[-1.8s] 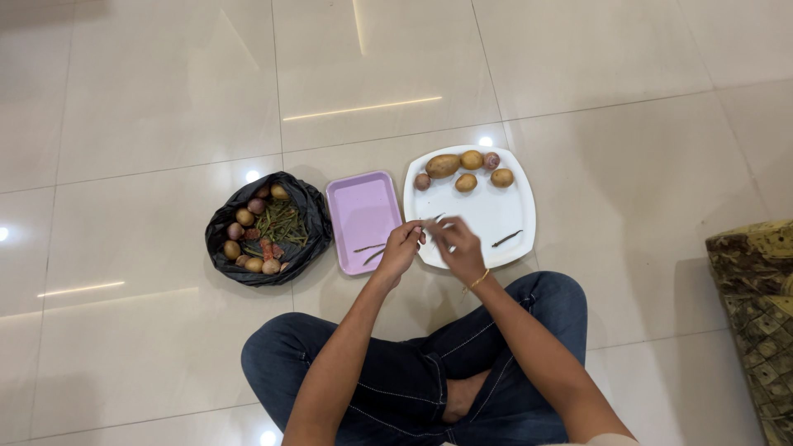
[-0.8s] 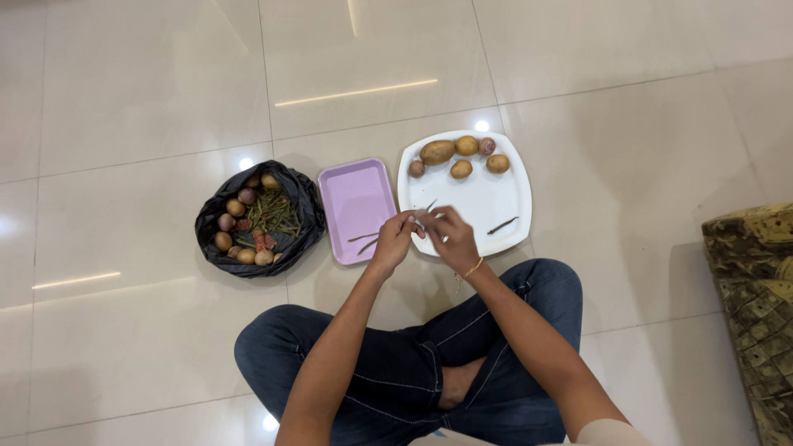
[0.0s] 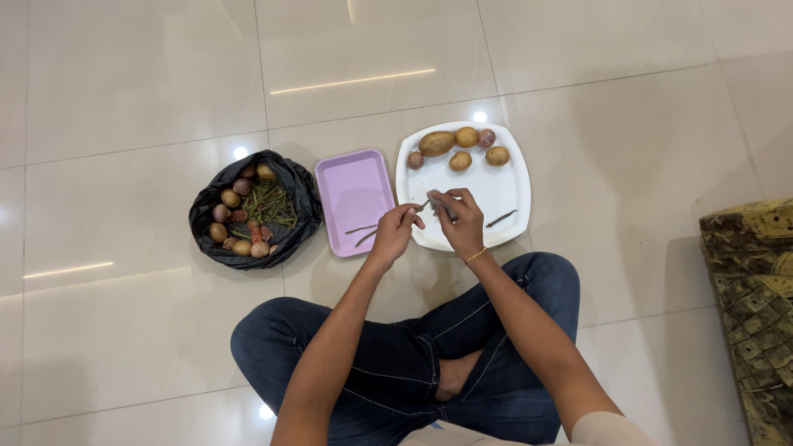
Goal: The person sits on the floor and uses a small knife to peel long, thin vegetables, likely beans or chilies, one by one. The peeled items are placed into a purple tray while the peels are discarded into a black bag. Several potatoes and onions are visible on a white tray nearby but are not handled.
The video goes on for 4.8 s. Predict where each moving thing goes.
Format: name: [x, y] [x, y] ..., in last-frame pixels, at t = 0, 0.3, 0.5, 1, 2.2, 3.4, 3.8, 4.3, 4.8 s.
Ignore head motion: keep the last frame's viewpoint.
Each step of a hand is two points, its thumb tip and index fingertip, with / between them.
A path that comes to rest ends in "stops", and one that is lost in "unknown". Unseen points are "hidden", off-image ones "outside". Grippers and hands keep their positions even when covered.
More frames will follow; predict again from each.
small grey cloth: [439, 204] [438, 203] [421, 218] [435, 204] [435, 208] [428, 213] [434, 207] [434, 208] [426, 217]
right hand: [440, 205]/[434, 191] [439, 206]/[433, 192] [424, 225]/[415, 214] [437, 210]/[431, 197] [438, 215]/[431, 203] [433, 219]/[426, 210] [437, 214]/[433, 203] [438, 214]/[433, 201] [427, 224]/[421, 209]

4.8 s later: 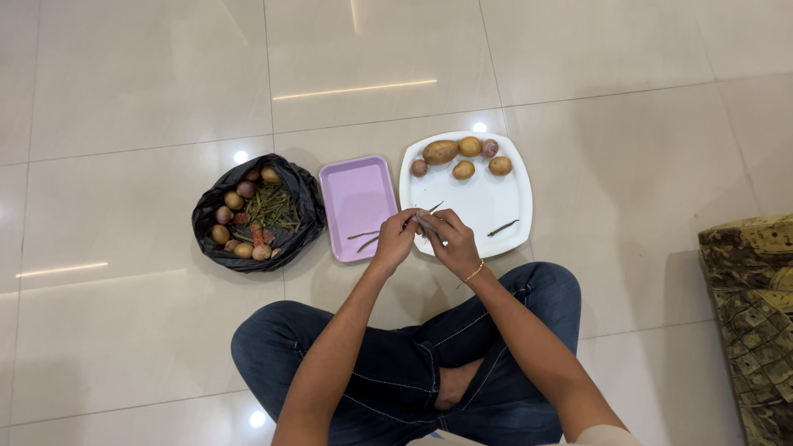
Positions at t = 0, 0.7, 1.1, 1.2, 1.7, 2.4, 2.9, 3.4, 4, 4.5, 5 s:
small grey cloth: [426, 223] [427, 223] [426, 222] [435, 212] [436, 213] [438, 209] [426, 222] [438, 212] [431, 215] [433, 212] [425, 222]
right hand: [427, 229]/[422, 215] [428, 228]/[421, 213] [432, 225]/[425, 211] [439, 217]/[433, 203] [439, 219]/[433, 203] [442, 214]/[433, 197] [425, 227]/[419, 216] [441, 214]/[435, 199] [435, 222]/[428, 207] [434, 218]/[428, 202] [432, 228]/[422, 214]

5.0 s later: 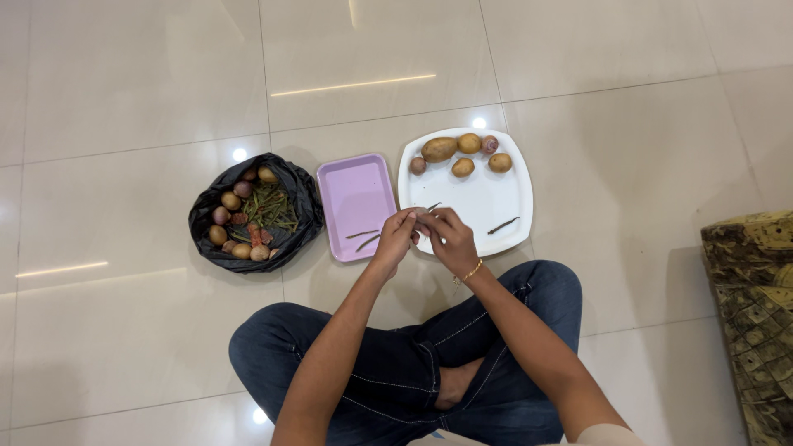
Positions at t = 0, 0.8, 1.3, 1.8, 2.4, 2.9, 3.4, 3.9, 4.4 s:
small grey cloth: [425, 221] [432, 213] [437, 209] [425, 221] [435, 212] [429, 220] [441, 210] [426, 221] [438, 209]
right hand: [433, 227]/[422, 213] [437, 220]/[428, 207] [440, 215]/[433, 200] [428, 227]/[421, 215] [439, 217]/[432, 203] [434, 227]/[426, 213] [442, 212]/[437, 198] [429, 228]/[422, 217] [441, 216]/[435, 201]

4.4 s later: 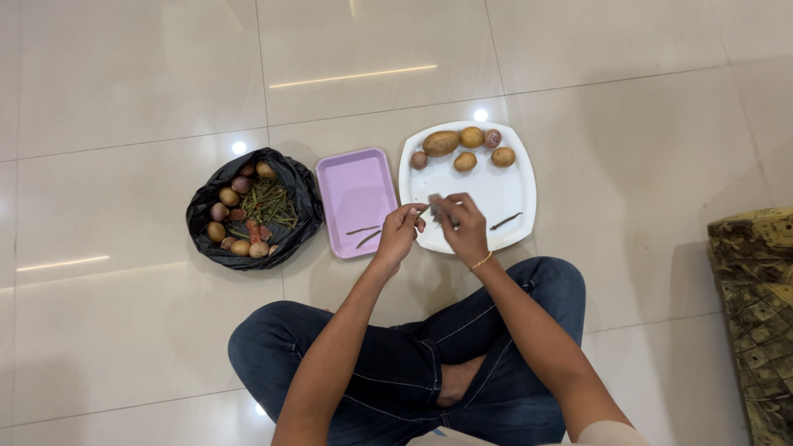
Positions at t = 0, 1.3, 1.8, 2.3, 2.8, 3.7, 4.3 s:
small grey cloth: [439, 206] [430, 220] [439, 206] [439, 208] [432, 215] [441, 208] [435, 212]
right hand: [442, 213]/[435, 198] [431, 226]/[425, 213] [442, 211]/[437, 198] [444, 216]/[437, 199] [436, 221]/[431, 211] [443, 214]/[437, 197] [448, 218]/[431, 202]

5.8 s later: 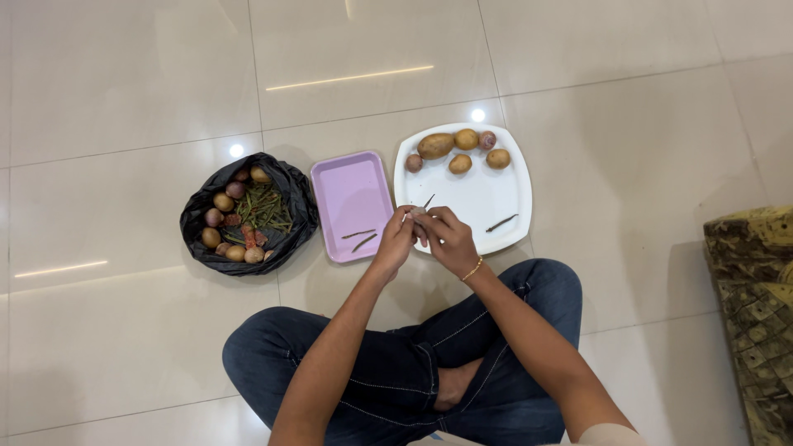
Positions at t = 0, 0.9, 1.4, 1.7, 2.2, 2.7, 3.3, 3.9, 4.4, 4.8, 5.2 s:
small grey cloth: [421, 221] [524, 178] [514, 181] [473, 192] [419, 209] [421, 210] [415, 215] [417, 215] [408, 224] [411, 223] [422, 211]
thin green bean: [424, 208] [483, 216] [495, 225] stops
thin green bean: hidden hidden hidden hidden hidden hidden hidden [401, 220] [414, 209] [415, 207] [408, 214]
left hand: [411, 214]/[424, 213] [462, 221]/[459, 221] [407, 225]/[406, 217] [269, 216]/[265, 209] [265, 211]/[261, 207] [252, 212]/[252, 206] [351, 217]/[357, 206] [395, 224]/[405, 215] [396, 222]/[409, 215] stops
right hand: [432, 226]/[417, 214] [525, 176]/[528, 163] [511, 180]/[515, 167] [472, 193]/[471, 178] [419, 210]/[415, 199] [422, 211]/[418, 200] [414, 216]/[412, 202] [419, 219]/[415, 199] [414, 230]/[402, 214] [420, 225]/[409, 211] [429, 213]/[420, 199]

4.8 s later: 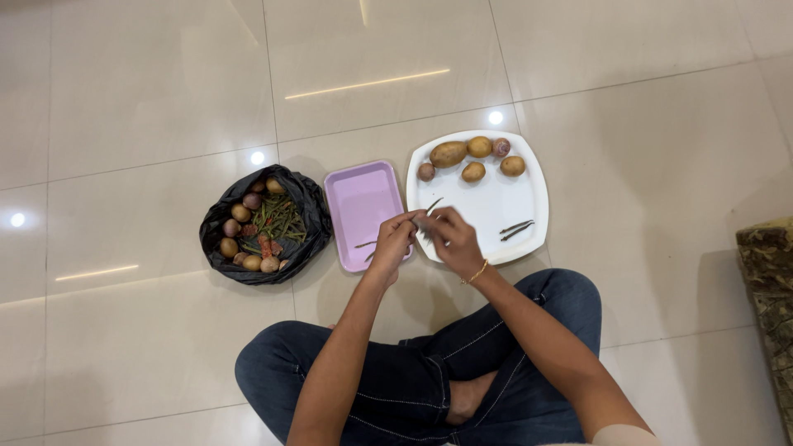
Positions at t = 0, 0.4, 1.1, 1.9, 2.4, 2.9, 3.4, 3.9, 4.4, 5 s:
small grey cloth: [425, 225] [436, 214] [432, 219] [430, 217] [423, 225] [430, 222] [433, 217] [424, 222] [438, 213] [440, 213]
right hand: [434, 228]/[423, 214] [443, 215]/[434, 201] [439, 222]/[428, 207] [437, 220]/[425, 206] [423, 229]/[419, 218] [427, 226]/[423, 213] [433, 218]/[427, 207] [427, 227]/[421, 218] [439, 215]/[433, 202] [440, 212]/[435, 200]

